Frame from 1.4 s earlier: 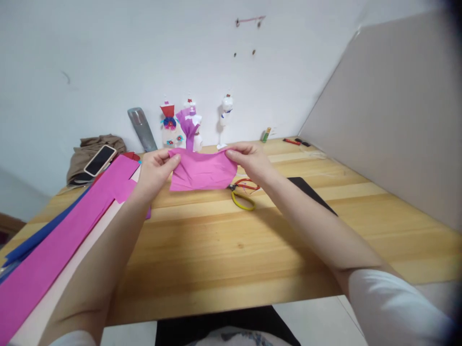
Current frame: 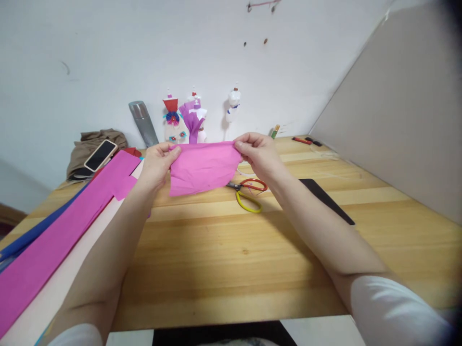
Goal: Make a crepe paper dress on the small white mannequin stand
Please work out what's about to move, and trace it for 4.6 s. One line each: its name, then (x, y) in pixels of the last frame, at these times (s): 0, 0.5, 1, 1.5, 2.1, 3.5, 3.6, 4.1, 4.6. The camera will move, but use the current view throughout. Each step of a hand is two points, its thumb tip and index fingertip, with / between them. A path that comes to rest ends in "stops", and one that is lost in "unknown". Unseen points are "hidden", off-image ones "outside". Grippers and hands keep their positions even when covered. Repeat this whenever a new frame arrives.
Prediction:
small pink crepe paper piece: (205, 166) (205, 166) (206, 167) (205, 173) (207, 168) (214, 159) (213, 162) (231, 213) (214, 179)
left hand: (185, 148)/(179, 152) (185, 154)/(184, 156) (186, 156)/(183, 159) (186, 159)/(181, 160) (186, 156)/(185, 150) (188, 162)/(189, 162) (188, 182)/(191, 181) (220, 181)/(220, 164) (194, 160)/(189, 159)
right hand: (229, 143)/(235, 145) (233, 145)/(235, 146) (232, 147)/(233, 148) (229, 149)/(233, 152) (228, 149)/(230, 146) (233, 145)/(236, 145) (237, 144)/(239, 145) (219, 171)/(221, 179) (228, 148)/(221, 154)

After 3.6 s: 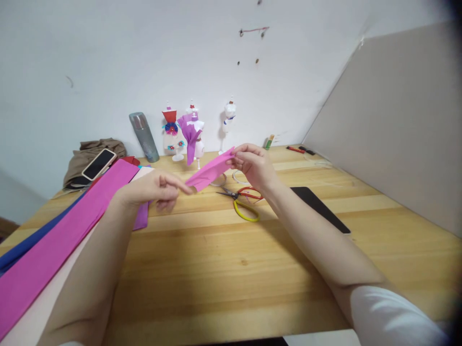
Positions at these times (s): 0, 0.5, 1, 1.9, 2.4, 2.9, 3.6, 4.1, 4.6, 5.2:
small pink crepe paper piece: (211, 171) (228, 223) (212, 188) (205, 183) (206, 179) (205, 174) (203, 171) stops
left hand: (186, 191)/(189, 190) (217, 190)/(218, 173) (192, 169)/(187, 169) (188, 166)/(184, 168) (185, 164)/(184, 169) (183, 164)/(179, 164) (182, 159)/(176, 162) (181, 160)/(174, 160) (181, 161)/(177, 157) (179, 159)/(177, 156)
right hand: (233, 154)/(235, 155) (216, 181)/(218, 188) (225, 158)/(218, 164) (225, 172)/(229, 173) (227, 162)/(231, 164) unknown

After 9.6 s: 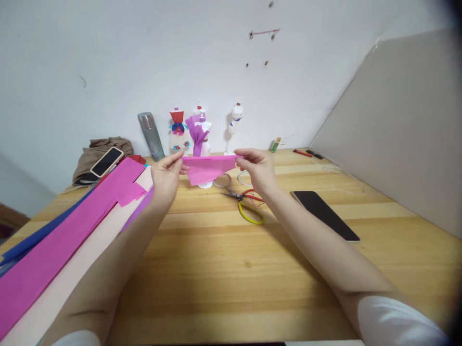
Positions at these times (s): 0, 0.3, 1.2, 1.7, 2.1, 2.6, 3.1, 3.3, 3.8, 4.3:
small pink crepe paper piece: (210, 168) (209, 164) (210, 169) (208, 169) (209, 159) (208, 164) (210, 169) (210, 169) (209, 165) (210, 161)
left hand: (184, 158)/(184, 153) (183, 159)/(183, 157) (183, 159)/(184, 158) (185, 159)/(183, 159) (184, 159)/(183, 157) (182, 160)/(183, 157) (182, 161)/(183, 158) (183, 161)/(184, 157) (184, 162)/(182, 160) (185, 163)/(183, 163)
right hand: (235, 159)/(235, 153) (235, 159)/(235, 155) (235, 159)/(235, 156) (232, 160)/(236, 160) (234, 161)/(239, 160) (234, 161)/(240, 162) (235, 161)/(240, 158) (235, 161)/(237, 156) (235, 161)/(234, 156) (236, 161)/(234, 160)

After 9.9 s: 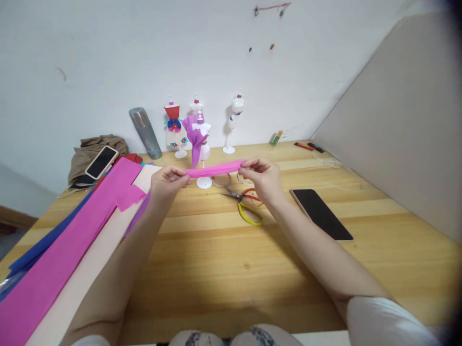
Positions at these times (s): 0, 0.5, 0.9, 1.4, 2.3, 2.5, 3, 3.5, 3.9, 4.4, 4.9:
left hand: (190, 176)/(183, 176) (187, 174)/(192, 174) (185, 174)/(189, 177) (188, 174)/(185, 176) (192, 178)/(186, 179) (193, 178)/(186, 180) (192, 178)/(187, 179) (192, 179)/(186, 180) (192, 177)/(185, 176) (187, 175)/(192, 172) (187, 174)/(191, 174)

